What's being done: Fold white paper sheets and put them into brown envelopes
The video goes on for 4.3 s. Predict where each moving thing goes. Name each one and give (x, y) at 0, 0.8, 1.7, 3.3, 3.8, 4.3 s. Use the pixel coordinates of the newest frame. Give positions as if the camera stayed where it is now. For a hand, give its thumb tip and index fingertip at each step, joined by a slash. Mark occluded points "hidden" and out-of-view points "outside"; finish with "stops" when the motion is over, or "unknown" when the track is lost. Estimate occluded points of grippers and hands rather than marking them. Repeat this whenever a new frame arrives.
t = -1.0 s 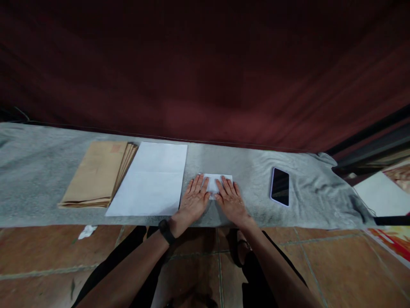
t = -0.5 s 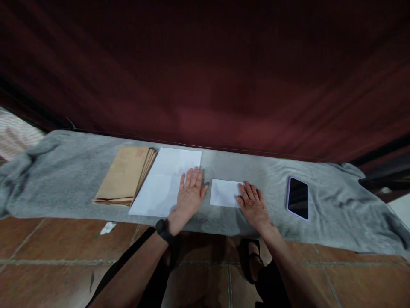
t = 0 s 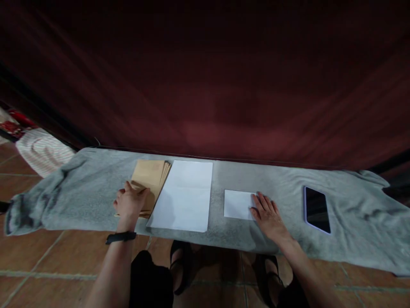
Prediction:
brown envelope: (145, 181) (221, 187) (242, 186) (243, 216) (238, 220) (232, 211)
left hand: (147, 188)/(128, 185) (219, 191)/(215, 189) (234, 203)/(231, 209) (230, 225)/(247, 204) (233, 230)/(251, 208) (226, 223)/(243, 200)
right hand: (253, 210)/(253, 196) (240, 204)/(232, 198) (252, 200)/(247, 195) unknown

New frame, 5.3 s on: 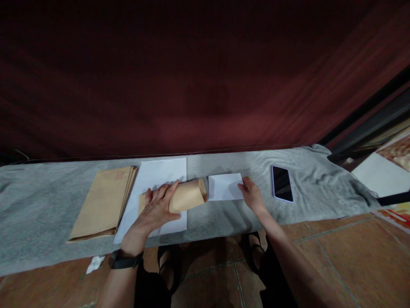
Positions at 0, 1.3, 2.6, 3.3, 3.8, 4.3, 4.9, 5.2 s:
brown envelope: (176, 198) (192, 196) (210, 176) (212, 178) (214, 182) (214, 182) (216, 185) (214, 186)
left hand: (176, 212)/(177, 182) (192, 210)/(193, 180) (212, 195)/(198, 182) (221, 199)/(216, 196) unknown
right hand: (239, 185)/(239, 187) (222, 193)/(219, 199) (229, 189)/(230, 189) (227, 195)/(226, 191) (228, 198)/(228, 197) (233, 201)/(232, 201) (229, 203)/(229, 204) (216, 206)/(209, 194)

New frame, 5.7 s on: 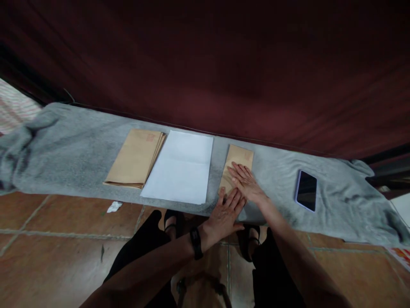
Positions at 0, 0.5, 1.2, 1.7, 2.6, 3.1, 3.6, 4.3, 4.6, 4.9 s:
left hand: (246, 228)/(247, 200) (245, 230)/(247, 200) (242, 225)/(243, 203) (242, 227)/(246, 199) (236, 216)/(244, 203) (238, 170)/(241, 161) (251, 170)/(254, 162) (231, 204)/(239, 194) (228, 195)/(235, 193) (230, 192)/(232, 195)
right hand: (233, 179)/(228, 169) (232, 158)/(232, 149) (225, 190)/(221, 175) (230, 179)/(225, 168) (232, 190)/(228, 175) (228, 220)/(224, 193) (229, 223)/(223, 195) (250, 201)/(243, 195) (243, 206)/(239, 200) (246, 196)/(242, 198)

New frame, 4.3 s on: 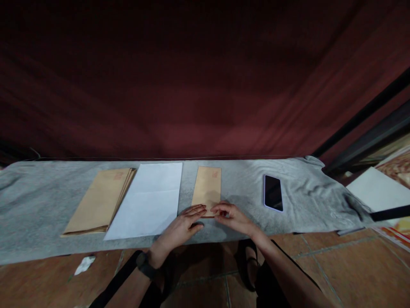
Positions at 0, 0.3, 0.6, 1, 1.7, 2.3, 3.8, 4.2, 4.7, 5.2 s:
brown envelope: (207, 191) (207, 191) (207, 190) (207, 190) (207, 190) (207, 190) (208, 191) (208, 190) (226, 181) (214, 188)
left hand: (202, 226)/(209, 213) (198, 217)/(205, 214) (200, 213)/(202, 216) (200, 212)/(202, 216) (197, 213)/(204, 205) (195, 216)/(202, 200) (205, 220)/(204, 203) (199, 209)/(196, 193) (210, 202)/(211, 198) (207, 210)/(205, 201)
right hand: (214, 218)/(210, 214) (214, 225)/(209, 220) (217, 214)/(214, 217) (218, 213)/(215, 215) (206, 220)/(203, 208) (206, 234)/(211, 210) (205, 232)/(211, 210) (204, 225)/(212, 205) (223, 195)/(216, 194) (213, 206)/(206, 214)

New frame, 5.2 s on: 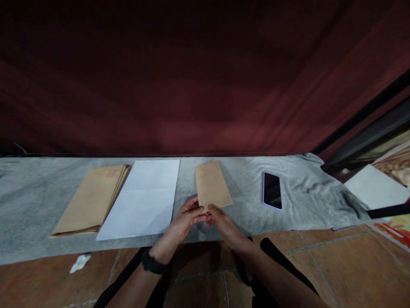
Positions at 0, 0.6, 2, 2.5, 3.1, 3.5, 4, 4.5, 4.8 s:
brown envelope: (212, 186) (207, 190) stops
left hand: (205, 209)/(203, 199) (193, 211)/(192, 201) (220, 215)/(223, 200) (224, 242)/(222, 217) (223, 245)/(224, 213) (223, 245)/(223, 216) (220, 245)/(220, 224) (219, 244)/(222, 216) (218, 244)/(220, 217)
right hand: (211, 205)/(204, 212) (205, 233)/(202, 212) (221, 195)/(218, 204) (202, 211)/(196, 201) (203, 178)/(207, 168) (197, 191)/(200, 177) (198, 215)/(193, 202) (211, 190)/(212, 178) (209, 186)/(213, 174)

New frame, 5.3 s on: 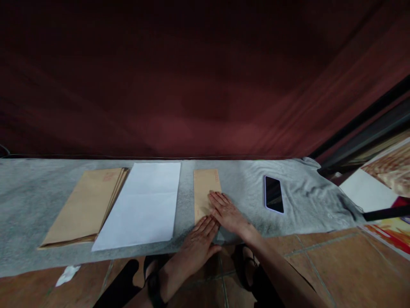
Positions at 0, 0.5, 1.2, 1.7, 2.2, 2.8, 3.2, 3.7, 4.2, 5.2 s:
brown envelope: (208, 195) (209, 195) (209, 194) (210, 187) (212, 190) (213, 192) (213, 194) (213, 192) (217, 190) (246, 183)
left hand: (221, 249)/(221, 224) (200, 221)/(201, 206) (197, 218)/(198, 202) (203, 207)/(198, 201) (205, 212)/(200, 199) (224, 217)/(226, 203) (221, 187)/(223, 178) (223, 208)/(225, 195) (218, 220)/(218, 204) (215, 220)/(217, 212)
right hand: (211, 211)/(208, 197) (225, 208)/(221, 206) (224, 212)/(224, 211) (225, 205)/(230, 202) (223, 210)/(225, 198) (226, 216)/(223, 203) (226, 214)/(223, 202) (227, 214)/(223, 200) (232, 208)/(228, 198) (261, 203)/(257, 198)

